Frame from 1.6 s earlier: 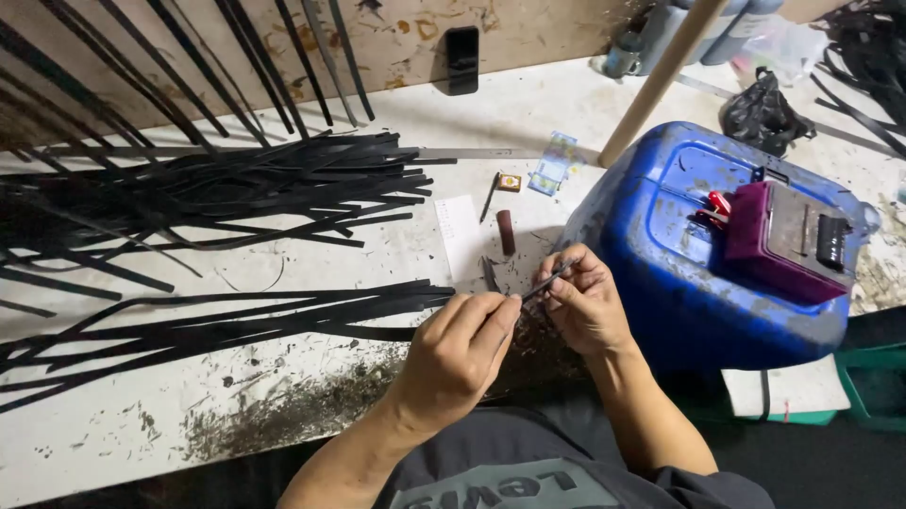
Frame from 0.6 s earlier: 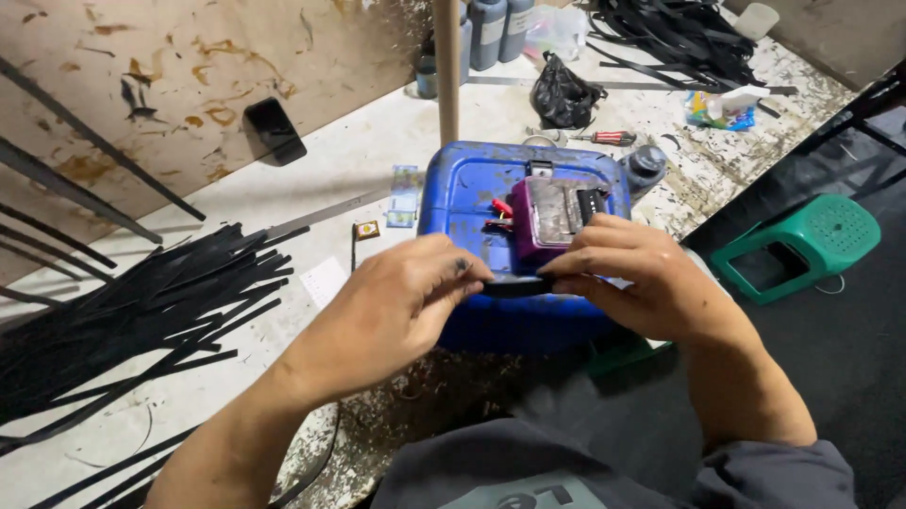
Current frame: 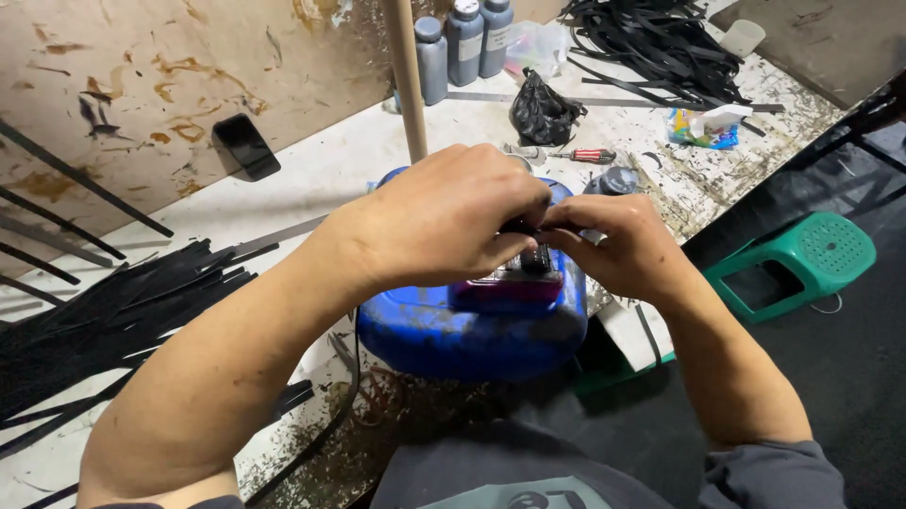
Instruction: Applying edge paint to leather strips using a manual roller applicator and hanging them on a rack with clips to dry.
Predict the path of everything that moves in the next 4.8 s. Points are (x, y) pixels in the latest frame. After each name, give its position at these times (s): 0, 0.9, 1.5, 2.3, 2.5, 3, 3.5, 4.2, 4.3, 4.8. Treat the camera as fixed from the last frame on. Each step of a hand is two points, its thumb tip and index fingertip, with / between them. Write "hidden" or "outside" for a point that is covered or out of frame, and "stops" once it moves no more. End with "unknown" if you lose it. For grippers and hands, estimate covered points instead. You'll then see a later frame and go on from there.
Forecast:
black leather strip: (532, 228) (557, 221) (556, 222) (497, 236) (498, 239) (521, 238) (551, 237) (543, 237) (545, 236) (534, 238)
left hand: (526, 245)/(520, 227) (519, 210)/(522, 214) (514, 212)/(524, 216) (461, 244)/(479, 236) (464, 244)/(475, 240) (487, 241)/(491, 244) (518, 242)/(520, 243) (513, 244)/(516, 250) stops
right hand: (543, 237)/(542, 227) (542, 230)/(538, 226) (544, 232)/(539, 224) (529, 235)/(522, 232) (527, 234)/(526, 237) (553, 241)/(557, 241) (583, 243)/(592, 243) (573, 228)/(583, 240) (579, 227)/(590, 240) (561, 230)/(566, 242)

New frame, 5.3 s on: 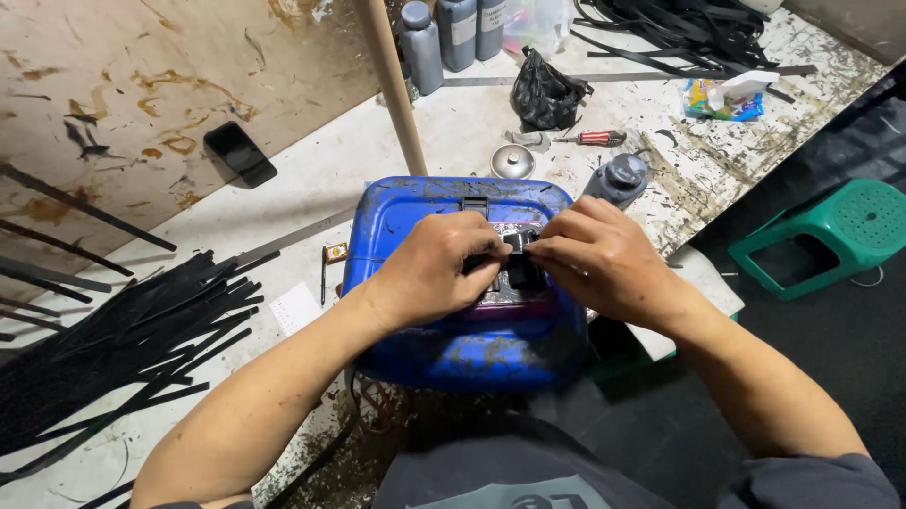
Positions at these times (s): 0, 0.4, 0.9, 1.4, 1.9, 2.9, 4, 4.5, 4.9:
black leather strip: (517, 252) (530, 253) (535, 252) (537, 251) (541, 249) (542, 249) (533, 251) (529, 251) (539, 248)
right hand: (533, 251)/(535, 257) (561, 250)/(566, 251) (570, 247)/(577, 248) (575, 250)/(582, 253) (581, 252)/(587, 253) (583, 249)/(592, 253) (561, 254)/(570, 251) (551, 253)/(562, 251) (581, 249)/(591, 250)

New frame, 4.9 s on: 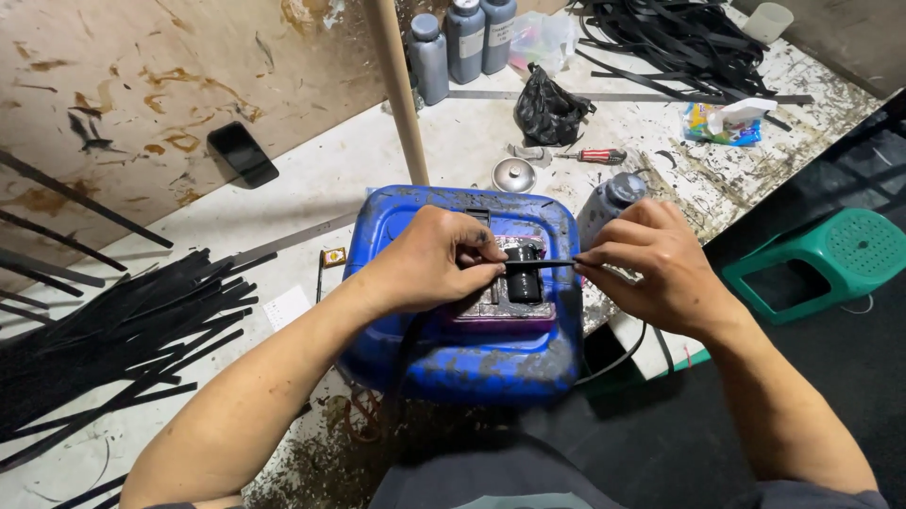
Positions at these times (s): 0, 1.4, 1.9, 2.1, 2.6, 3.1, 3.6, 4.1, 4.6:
black leather strip: (538, 263) (539, 262) (539, 263) (519, 264) (518, 264) (519, 263) (521, 264) (523, 264) (529, 264)
right hand: (579, 266)/(589, 268) (580, 262)/(591, 264) (578, 268)/(589, 270) (534, 264)/(540, 266) (531, 265)/(540, 266) (528, 263)/(540, 266) (532, 265)/(543, 269) (537, 266)/(547, 269) (551, 265)/(560, 268)

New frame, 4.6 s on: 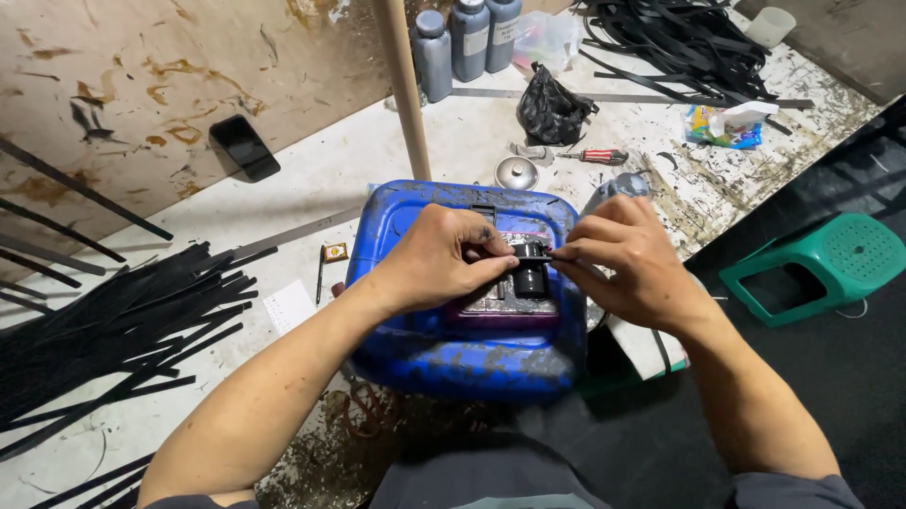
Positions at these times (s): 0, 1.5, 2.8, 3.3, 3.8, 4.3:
black leather strip: (534, 259) (605, 260) (622, 254) (666, 304) (515, 478) outside
left hand: (506, 263)/(511, 258) (556, 246)/(562, 254) (565, 256)/(574, 246) (651, 379)/(634, 357) outside outside
right hand: (555, 260)/(564, 263) (639, 263)/(644, 265) (643, 247)/(688, 279) (699, 316)/(709, 342) (562, 501)/(572, 502) outside

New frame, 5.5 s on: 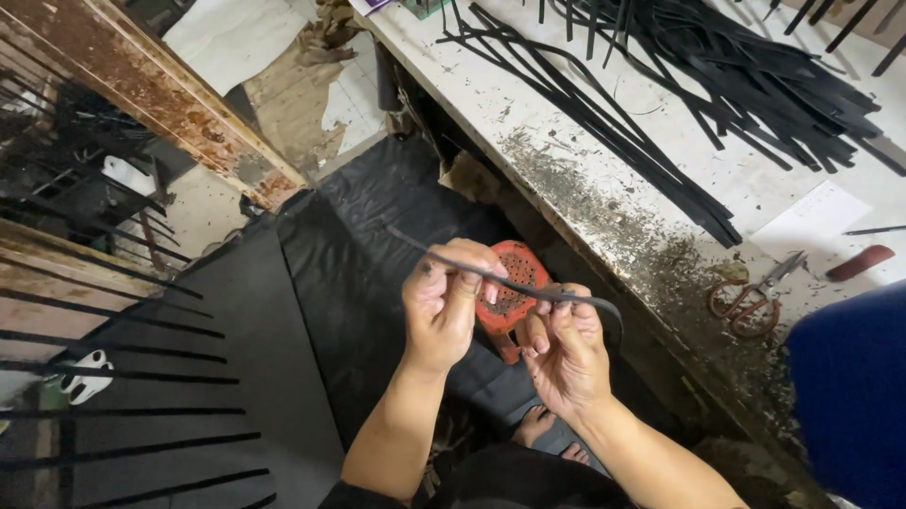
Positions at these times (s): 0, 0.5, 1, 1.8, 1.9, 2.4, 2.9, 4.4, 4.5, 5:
black leather strip: (524, 288) (504, 301) (498, 307) (441, 318) (434, 316) (437, 330) (446, 338) (457, 354) (462, 357) (440, 349)
left hand: (473, 267)/(487, 272) (454, 290)/(476, 303) (445, 301)/(466, 312) (370, 307)/(388, 307) (364, 306)/(380, 306) (422, 333)/(418, 321) (413, 338)/(409, 320) (437, 369)/(429, 326) (443, 367)/(436, 327) (446, 360)/(440, 326)
right hand: (561, 304)/(557, 308) (550, 302)/(550, 306) (547, 307)/(546, 312) (486, 324)/(484, 331) (477, 324)/(475, 330) (472, 335)/(472, 338) (492, 342)/(491, 347) (509, 356)/(509, 389) (502, 357)/(501, 390) (497, 353)/(499, 387)

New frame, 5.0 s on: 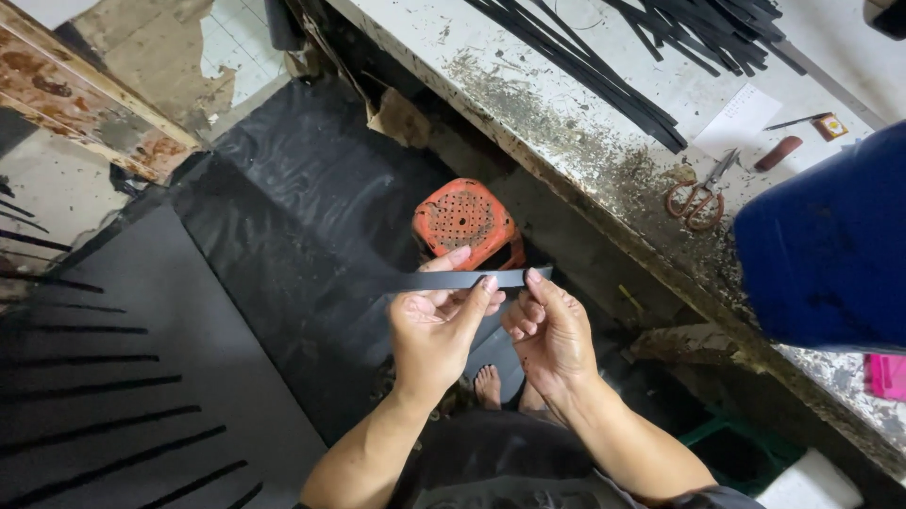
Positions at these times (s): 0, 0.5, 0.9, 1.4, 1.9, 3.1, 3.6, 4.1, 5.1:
black leather strip: (474, 279) (484, 277) (482, 268) (473, 270) (459, 269) (419, 287) (410, 291) (414, 291) (412, 283)
left hand: (493, 285)/(472, 253) (463, 282)/(443, 249) (489, 275)/(471, 240) (461, 286)/(445, 251) (452, 286)/(457, 301) (432, 310)/(406, 267) (421, 302)/(396, 259) (416, 306)/(384, 267) (408, 296)/(381, 256)
right hand: (531, 273)/(540, 306) (570, 260)/(566, 287) (542, 261)/(535, 290) (554, 259)/(552, 277) (538, 255)/(542, 274) (505, 257)/(512, 277) (506, 260)/(517, 279) (510, 264)/(515, 275) (487, 263)/(490, 269)

